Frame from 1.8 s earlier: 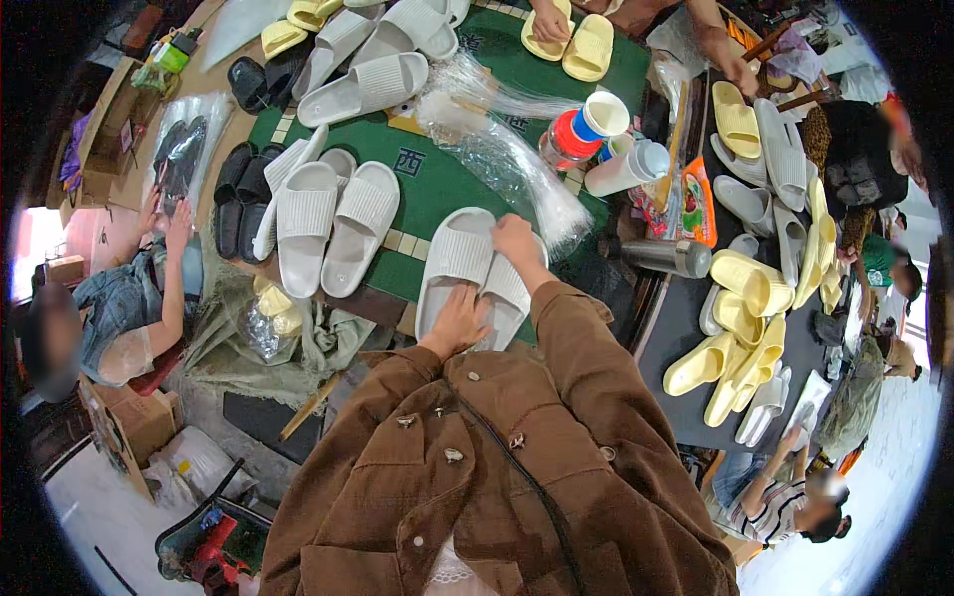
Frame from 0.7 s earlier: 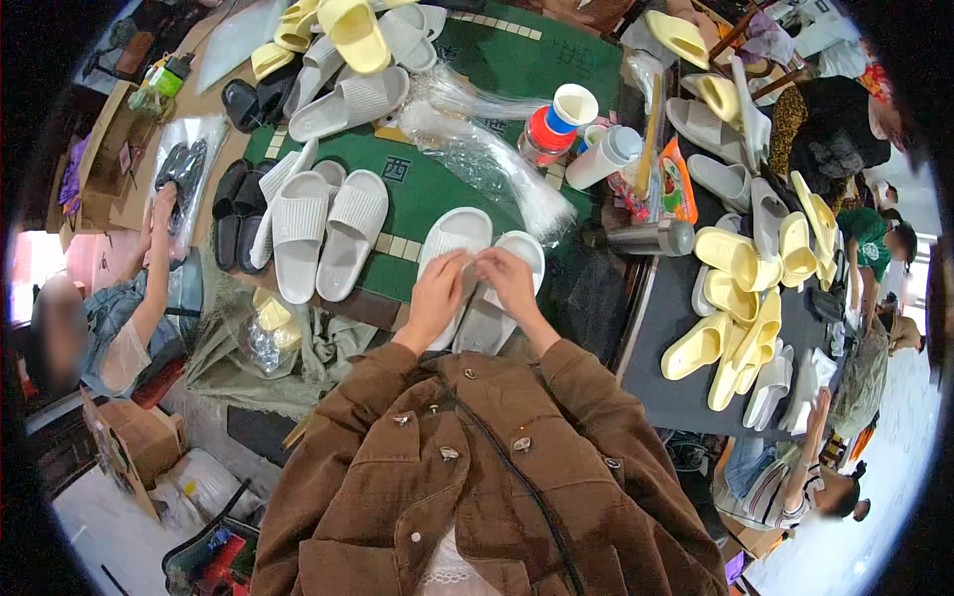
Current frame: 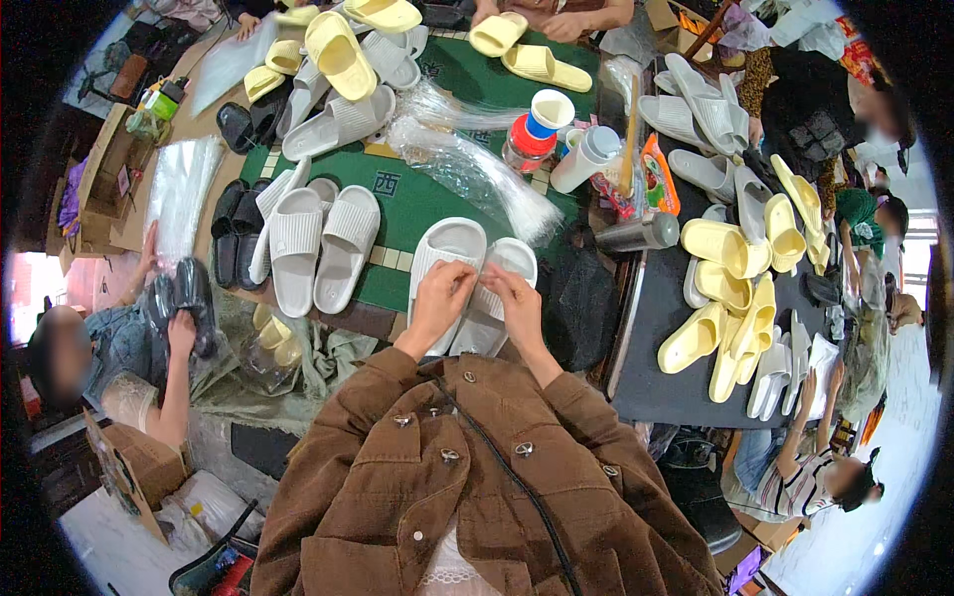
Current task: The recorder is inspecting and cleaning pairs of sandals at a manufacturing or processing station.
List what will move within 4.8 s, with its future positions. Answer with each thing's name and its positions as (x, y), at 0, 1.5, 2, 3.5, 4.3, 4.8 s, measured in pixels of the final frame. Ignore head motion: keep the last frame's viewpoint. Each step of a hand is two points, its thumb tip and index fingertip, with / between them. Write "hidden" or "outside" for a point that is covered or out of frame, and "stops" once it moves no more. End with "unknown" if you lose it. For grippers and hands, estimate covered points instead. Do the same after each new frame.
light gray slide sandal: (444, 277) (469, 275) (488, 269) (460, 269) (429, 268) (362, 243)
light gray slide sandal: (496, 298) (517, 296) (519, 300) (501, 297) (481, 282) (409, 261)
yellow slide sandal: (692, 337) (692, 337) (692, 337) (692, 337) (664, 334) (664, 341)
yellow slide sandal: (729, 359) (729, 359) (729, 359) (653, 392) (653, 381) (659, 387)
left hand: (472, 279)/(470, 275) (462, 298)/(467, 285) (481, 311)/(497, 290) (460, 330)/(490, 300) (449, 304)/(454, 285) (376, 278)/(383, 260)
right hand: (496, 279)/(490, 268) (471, 301)/(469, 279) (611, 301)/(606, 297) (673, 383)/(672, 375) (681, 354)/(678, 347) (681, 357)/(679, 353)

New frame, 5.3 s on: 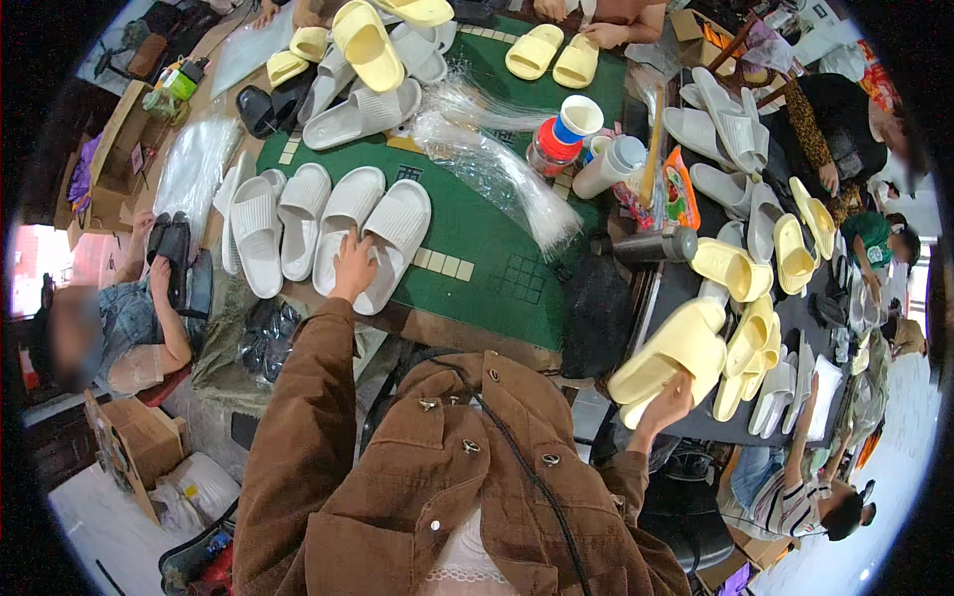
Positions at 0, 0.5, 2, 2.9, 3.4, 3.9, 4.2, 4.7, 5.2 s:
yellow slide sandal: (668, 349) (514, 242) (467, 284) stops
yellow slide sandal: (671, 390) (558, 259) (514, 306) stops
thin clear plastic tie: hidden hidden hidden (551, 240) (503, 282) (560, 299) (593, 294) (515, 346) (491, 331)
left hand: (370, 263)/(368, 238) (434, 278)/(424, 249) (478, 272)/(484, 255) (446, 334)/(449, 312) (497, 298)/(502, 272) (458, 316)/(460, 315) (436, 318)/(438, 316) (457, 327)/(454, 325) (486, 324)/(468, 287)
right hand: (678, 375)/(681, 367) (537, 270)/(536, 264) (578, 259)/(568, 264) (557, 232)/(553, 229) (525, 277)/(517, 270) (604, 292)/(599, 289) (585, 305)/(580, 305) (530, 343)/(526, 343) (501, 332)/(502, 305)

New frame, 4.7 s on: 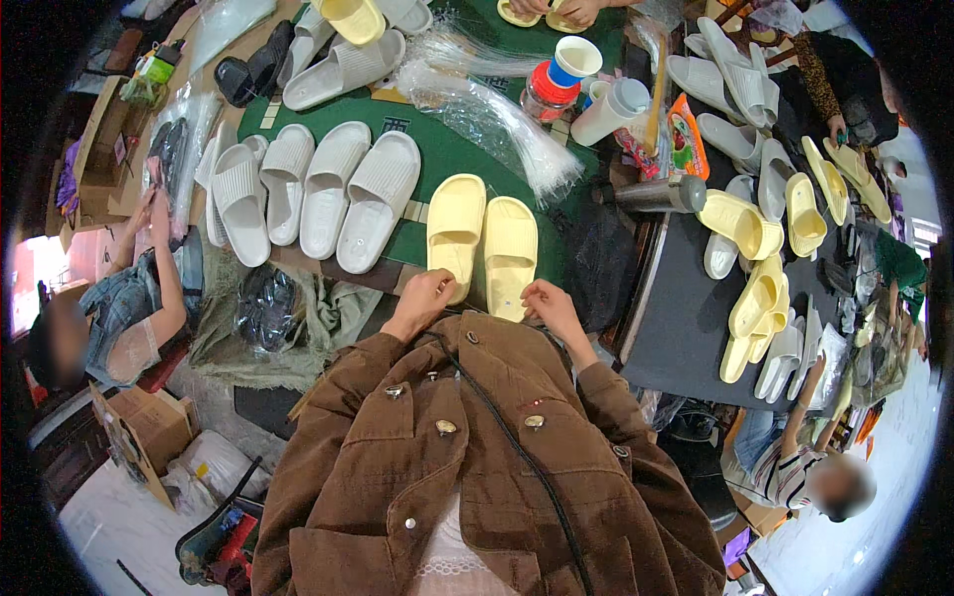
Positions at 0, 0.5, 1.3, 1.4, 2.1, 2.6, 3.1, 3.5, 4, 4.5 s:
thin clear plastic tie: (514, 299) (488, 284) (483, 269) (484, 267) (510, 220) (504, 203) (495, 210) (479, 242) (492, 241) (495, 243)
left hand: (451, 282)/(450, 280) (483, 277)/(462, 239) (481, 263)/(471, 239) (481, 259)/(473, 239) (484, 254)/(473, 251) (474, 262)/(470, 258) (475, 263)/(470, 255) (466, 243)/(465, 235) (484, 246)/(486, 237) (489, 248)/(488, 241)
right hand: (530, 296)/(526, 296) (499, 285)/(499, 257) (485, 271)/(485, 250) (485, 269)/(486, 249) (517, 223)/(514, 213) (516, 202)/(511, 197) (508, 204)/(500, 204) (489, 239)/(482, 240) (503, 240)/(493, 242) (506, 243)/(497, 244)

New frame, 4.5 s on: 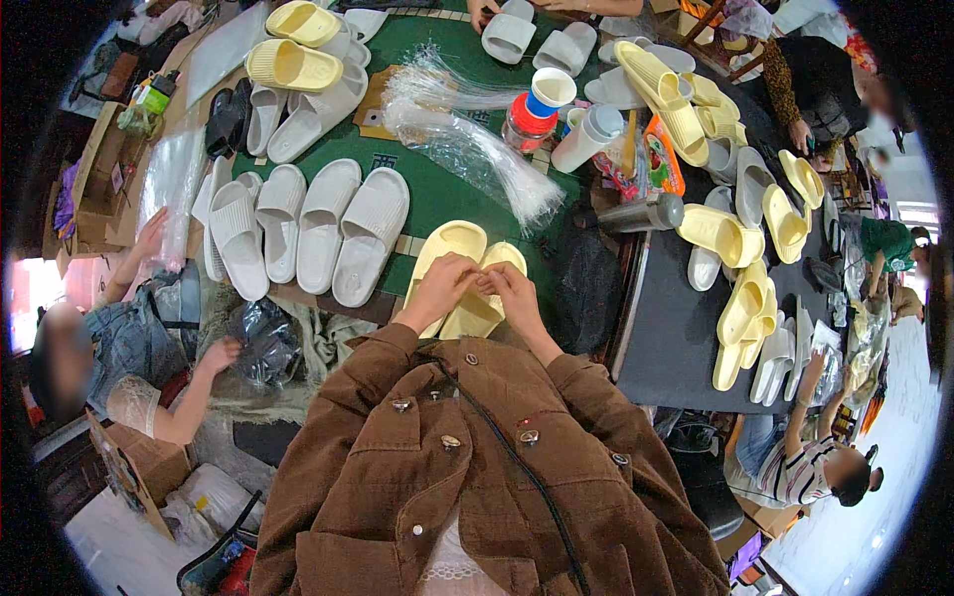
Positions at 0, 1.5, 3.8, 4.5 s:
yellow slide sandal: (444, 274) (483, 267) (263, 221) (263, 221)
yellow slide sandal: (484, 294) (504, 291) (301, 204) (301, 204)
yellow slide sandal: (742, 304) (742, 304) (699, 378) (728, 334)
left hand: (476, 278)/(475, 271) (485, 285)/(486, 276) (374, 250)/(359, 221) (345, 269)/(345, 248)
right hand: (492, 272)/(484, 273) (512, 270)/(499, 260) (710, 377)/(717, 368) (717, 332)/(747, 332)

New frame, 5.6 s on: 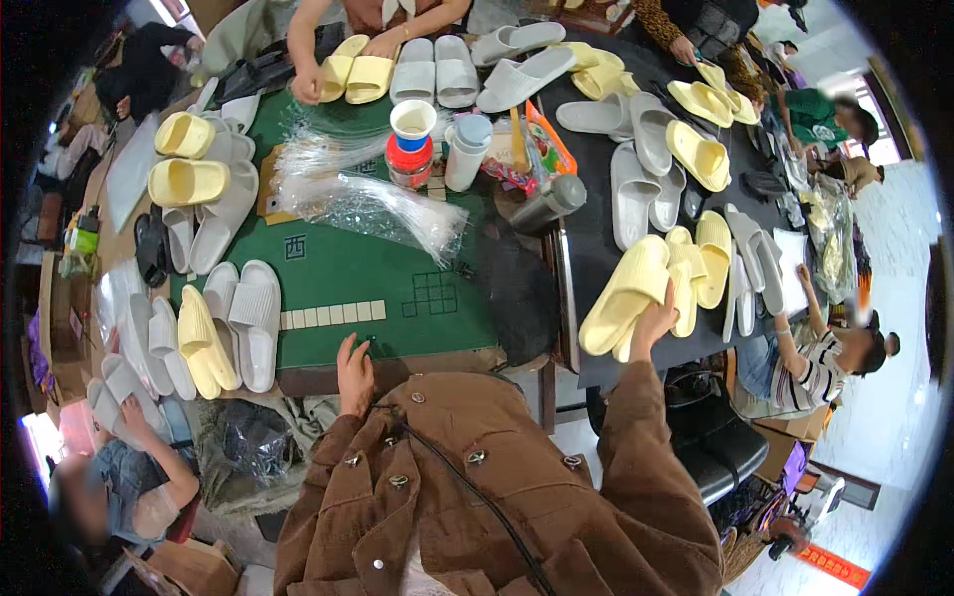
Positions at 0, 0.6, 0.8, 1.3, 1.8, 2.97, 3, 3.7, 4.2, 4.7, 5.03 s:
yellow slide sandal: (623, 295) (393, 284) (391, 317) (385, 317) (367, 322) (378, 317) stops
yellow slide sandal: (648, 307) (420, 259) (428, 316) (414, 324) (402, 330) (402, 330) (402, 330) (402, 330) (402, 330) (415, 328) (416, 329)
thin clear plastic tie: hidden hidden hidden hidden hidden (441, 261) (441, 261) (436, 302) (416, 349) (419, 367) (417, 365)
left hand: (365, 357)/(367, 342) (360, 342)/(357, 324) (362, 345)/(348, 324) (381, 343)/(358, 315) (373, 345)/(350, 308) (392, 353)/(377, 312) (392, 353)/(377, 312) (425, 327)/(427, 311) (370, 370)/(373, 363) (383, 379)/(386, 371) (409, 372)/(399, 360)
right hand: (655, 298)/(667, 284) (441, 286)/(432, 247) (421, 313)/(424, 281) (470, 291)/(465, 279) (457, 296)/(448, 297) (443, 269)/(439, 268) (442, 269)/(439, 268) (463, 289)/(450, 293) (485, 302)/(475, 292) (447, 353)/(446, 353) (433, 345)/(429, 349)

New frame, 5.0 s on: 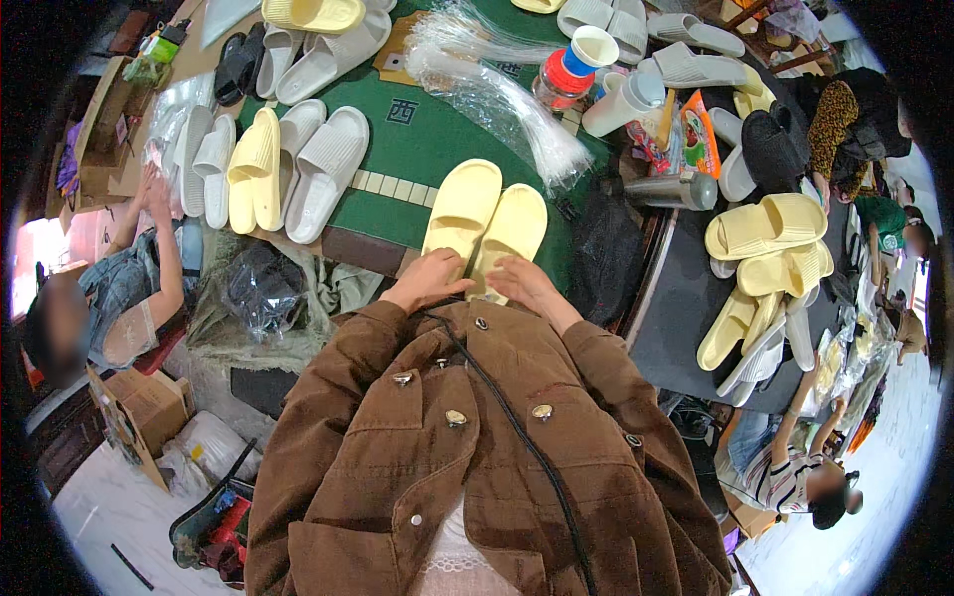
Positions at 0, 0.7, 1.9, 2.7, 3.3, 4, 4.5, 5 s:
thin clear plastic tie: (475, 279) (483, 274) (491, 260) (491, 257) (491, 258) (498, 221) (484, 217) (481, 219)
left hand: (466, 283)/(461, 266) (465, 288)/(493, 283) (467, 267)/(482, 248) (471, 270)/(483, 251) (484, 266)/(489, 248) (483, 266)/(486, 250) (439, 234)/(439, 227) (434, 238)/(430, 229)
right hand: (500, 267)/(493, 269) (507, 250)/(499, 250) (516, 261)/(503, 261) (498, 259)/(497, 240) (503, 263)/(499, 245) (516, 198)/(512, 198) (532, 203)/(527, 199) (530, 198)/(525, 196)

